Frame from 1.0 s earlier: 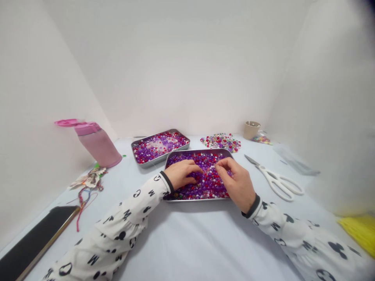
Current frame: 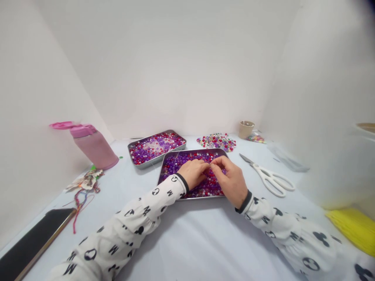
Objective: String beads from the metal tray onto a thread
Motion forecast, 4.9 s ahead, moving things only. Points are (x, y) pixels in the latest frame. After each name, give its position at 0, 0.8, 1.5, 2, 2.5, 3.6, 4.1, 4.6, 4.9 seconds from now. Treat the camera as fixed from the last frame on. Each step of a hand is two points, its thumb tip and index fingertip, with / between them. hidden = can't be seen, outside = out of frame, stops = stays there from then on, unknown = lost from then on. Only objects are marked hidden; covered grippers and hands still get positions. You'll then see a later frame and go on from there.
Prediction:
left hand: (205, 175)/(207, 173) (201, 167)/(202, 167) (201, 169)/(203, 166) (203, 171)/(203, 167) (201, 170)/(203, 168) (202, 165)/(198, 170) (198, 160)/(198, 165) (196, 172)/(201, 172) (195, 173)/(198, 173)
right hand: (216, 165)/(212, 169) (212, 173)/(210, 179) (212, 175)/(210, 180) (211, 175)/(209, 179) (211, 175)/(210, 179) (217, 161)/(212, 164) (209, 171)/(207, 174) (214, 168)/(211, 170) (213, 168)/(210, 170)

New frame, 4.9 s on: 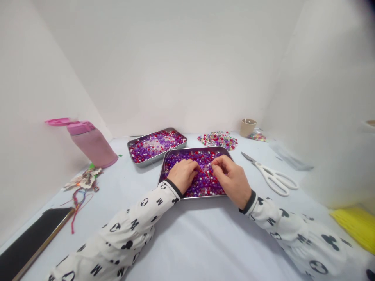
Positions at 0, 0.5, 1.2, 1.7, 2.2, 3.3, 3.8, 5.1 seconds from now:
thin clear beading thread: (211, 165) (210, 167) (208, 168) (207, 167) (208, 169) (208, 169) (205, 167) (206, 172)
small purple bead: (201, 170) (205, 165) (206, 165) (206, 165) (207, 167) (208, 167) (204, 166) hidden
left hand: (196, 172)/(200, 172) (203, 165)/(205, 167) (204, 166)/(205, 166) (205, 166)/(204, 166) (206, 167)/(207, 168) (206, 169)/(208, 168) (207, 168)/(202, 171) (210, 170)/(203, 174)
right hand: (216, 167)/(213, 169) (215, 169)/(213, 173) (212, 174)/(213, 178) (213, 172)/(210, 175) (213, 173)/(211, 177) (213, 172)/(210, 176) (209, 174)/(204, 167) (204, 178)/(205, 179)

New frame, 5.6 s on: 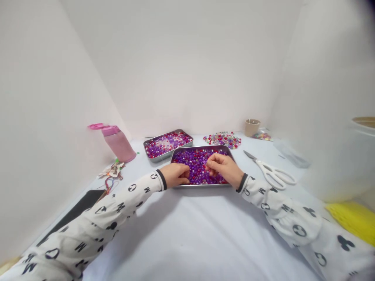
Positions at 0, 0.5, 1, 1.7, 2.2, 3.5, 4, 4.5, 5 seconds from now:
thin clear beading thread: (199, 167) (206, 155) (213, 153) (204, 154) (206, 156) (206, 165) stops
left hand: (188, 182)/(186, 180) (202, 154)/(199, 159) (215, 157)/(212, 162) (207, 155)/(203, 158) (192, 167)/(191, 170) (195, 166)/(197, 165) (202, 158)/(204, 160) (203, 161)/(206, 162) (205, 162)/(207, 164)
right hand: (206, 163)/(210, 166) (210, 155)/(212, 157) (214, 152)/(215, 155) (205, 150)/(209, 154) (217, 145)/(221, 150) (207, 166)/(211, 168) (210, 164)/(213, 168) (212, 166)/(212, 170) (211, 169)/(212, 172)

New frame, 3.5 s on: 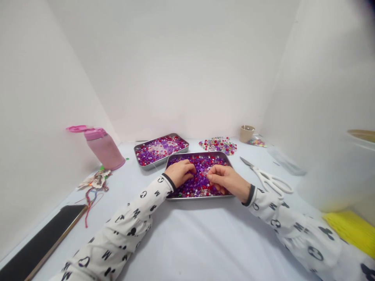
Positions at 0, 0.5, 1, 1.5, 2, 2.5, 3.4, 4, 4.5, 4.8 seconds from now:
left hand: (193, 174)/(195, 173) (202, 167)/(204, 168) (204, 170)/(205, 171) (206, 171)/(207, 173) (205, 173)/(205, 171) (206, 173)/(206, 173) (208, 175)/(206, 174) (206, 170)/(203, 175) (186, 163)/(187, 164) (187, 168)/(188, 169)

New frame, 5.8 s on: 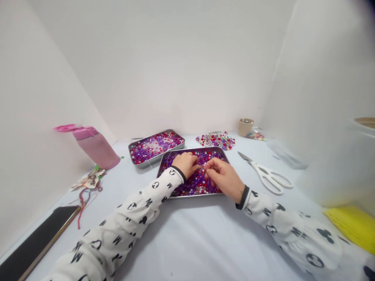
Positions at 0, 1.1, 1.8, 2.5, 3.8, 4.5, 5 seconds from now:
thin clear beading thread: (204, 168) (204, 171) (205, 170) (203, 171) (200, 169) (195, 166) (189, 161)
left hand: (200, 166)/(197, 166) (200, 171)/(201, 168) (201, 172)/(202, 169) (201, 173)/(201, 170) (195, 170)/(197, 172) (191, 164)/(189, 170) (191, 163)/(190, 168)
right hand: (209, 171)/(206, 170) (208, 177)/(209, 182) (209, 178)/(209, 182) (207, 178)/(209, 183) (204, 177)/(205, 181) (201, 171)/(201, 172) (190, 158)/(192, 160)

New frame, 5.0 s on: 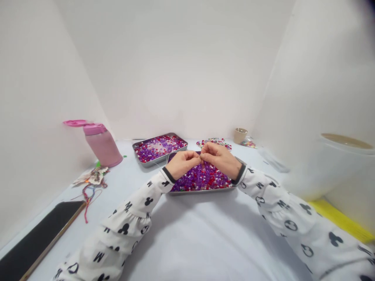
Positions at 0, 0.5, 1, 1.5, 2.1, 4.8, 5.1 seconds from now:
thin clear beading thread: (200, 158) (202, 165) (201, 165) (203, 161) (205, 169) (196, 180) (203, 179)
left hand: (202, 160)/(201, 165) (201, 167)/(199, 170) (201, 168)/(200, 170) (196, 163)/(194, 166) (187, 172)/(185, 175) (243, 201)/(235, 227) (198, 160)/(195, 166)
right hand: (202, 156)/(203, 158) (201, 162)/(204, 163) (201, 164)/(205, 165) (211, 155)/(214, 156) (222, 158)/(225, 161) (217, 172)/(217, 175) (217, 170)/(218, 174)

